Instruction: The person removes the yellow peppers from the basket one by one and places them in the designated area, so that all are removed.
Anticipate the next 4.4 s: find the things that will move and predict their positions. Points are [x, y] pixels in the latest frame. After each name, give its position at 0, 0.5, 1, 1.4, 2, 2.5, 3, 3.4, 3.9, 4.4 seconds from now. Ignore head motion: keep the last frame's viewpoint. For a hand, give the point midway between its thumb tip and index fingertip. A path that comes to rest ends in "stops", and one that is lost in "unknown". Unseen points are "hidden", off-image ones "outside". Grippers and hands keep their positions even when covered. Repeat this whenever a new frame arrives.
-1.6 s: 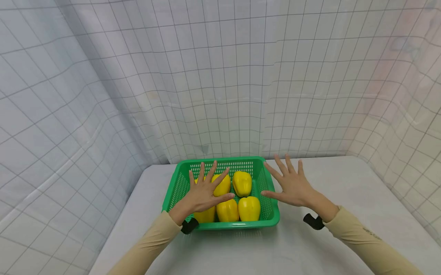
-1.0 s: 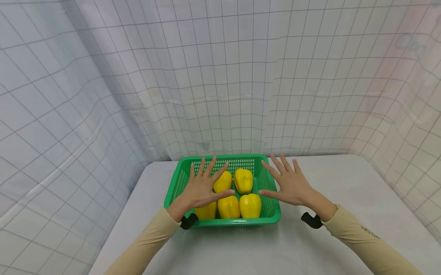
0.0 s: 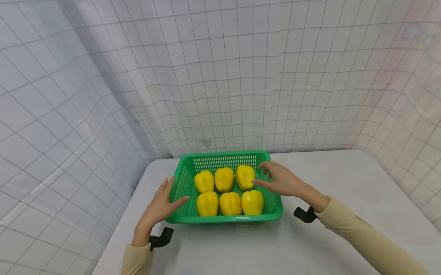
yellow bell pepper: [252, 202] [252, 202] [252, 202] [252, 203] [252, 203] [253, 203] [252, 199] [251, 196] [251, 191] [252, 185]
right hand: [248, 175] [242, 183] [240, 190] [239, 198] [240, 199] [239, 196] [239, 193] [238, 188] [238, 182] [238, 179]

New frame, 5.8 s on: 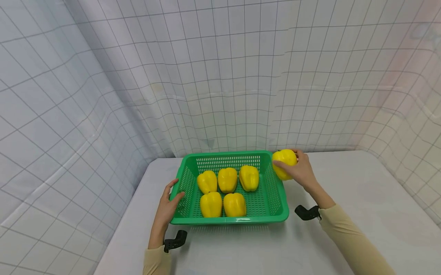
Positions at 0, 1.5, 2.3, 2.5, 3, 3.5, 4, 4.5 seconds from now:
yellow bell pepper: [285, 164] [297, 177] stops
right hand: [275, 156] [290, 169] [290, 169] [290, 169] [288, 159] [266, 152] [250, 159] [242, 165]

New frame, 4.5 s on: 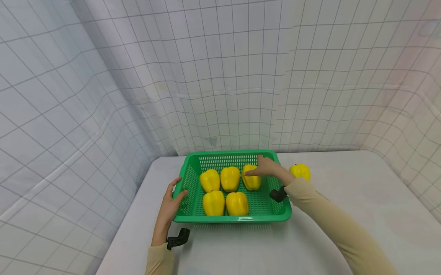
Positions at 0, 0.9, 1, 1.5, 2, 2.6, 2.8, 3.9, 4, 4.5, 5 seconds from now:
yellow bell pepper: [252, 177] [251, 177] [251, 177] [251, 179] [253, 178] [251, 172] [251, 171] [255, 165] [257, 164] [270, 158] [289, 153]
right hand: [245, 164] [244, 169] [244, 169] [245, 169] [247, 168] [245, 164] [244, 164] [247, 158] [249, 157] [263, 151] [283, 145]

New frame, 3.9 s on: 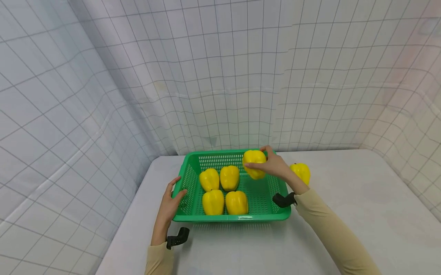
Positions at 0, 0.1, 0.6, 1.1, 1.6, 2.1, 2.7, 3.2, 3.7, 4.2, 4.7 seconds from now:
yellow bell pepper: [254, 164] [257, 164] [269, 157] [289, 152] [307, 151] [320, 158] [322, 169] [321, 174] stops
right hand: [247, 158] [248, 157] [263, 150] [283, 145] [302, 144] [315, 151] [319, 165] [318, 169] [318, 169] [317, 163] [287, 153]

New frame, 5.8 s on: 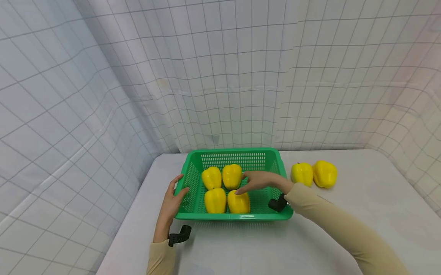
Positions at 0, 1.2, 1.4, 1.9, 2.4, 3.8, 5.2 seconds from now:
yellow bell pepper: [238, 202] [240, 202] [240, 202] [241, 200] [241, 190] [266, 166] [342, 159]
right hand: [232, 185] [230, 197] [230, 196] [232, 197] [232, 183] [256, 159] [340, 152]

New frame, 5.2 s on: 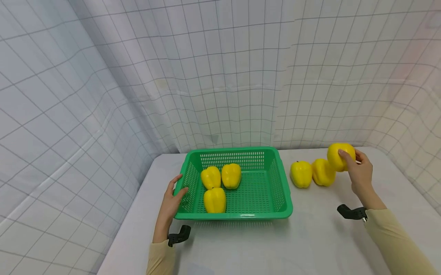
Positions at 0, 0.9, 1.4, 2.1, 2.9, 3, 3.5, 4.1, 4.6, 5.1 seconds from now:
yellow bell pepper: [341, 157] [349, 169] [346, 173] stops
right hand: [339, 150] [350, 165] [349, 168] [348, 168] [310, 145] [304, 145] [256, 153] [227, 167] stops

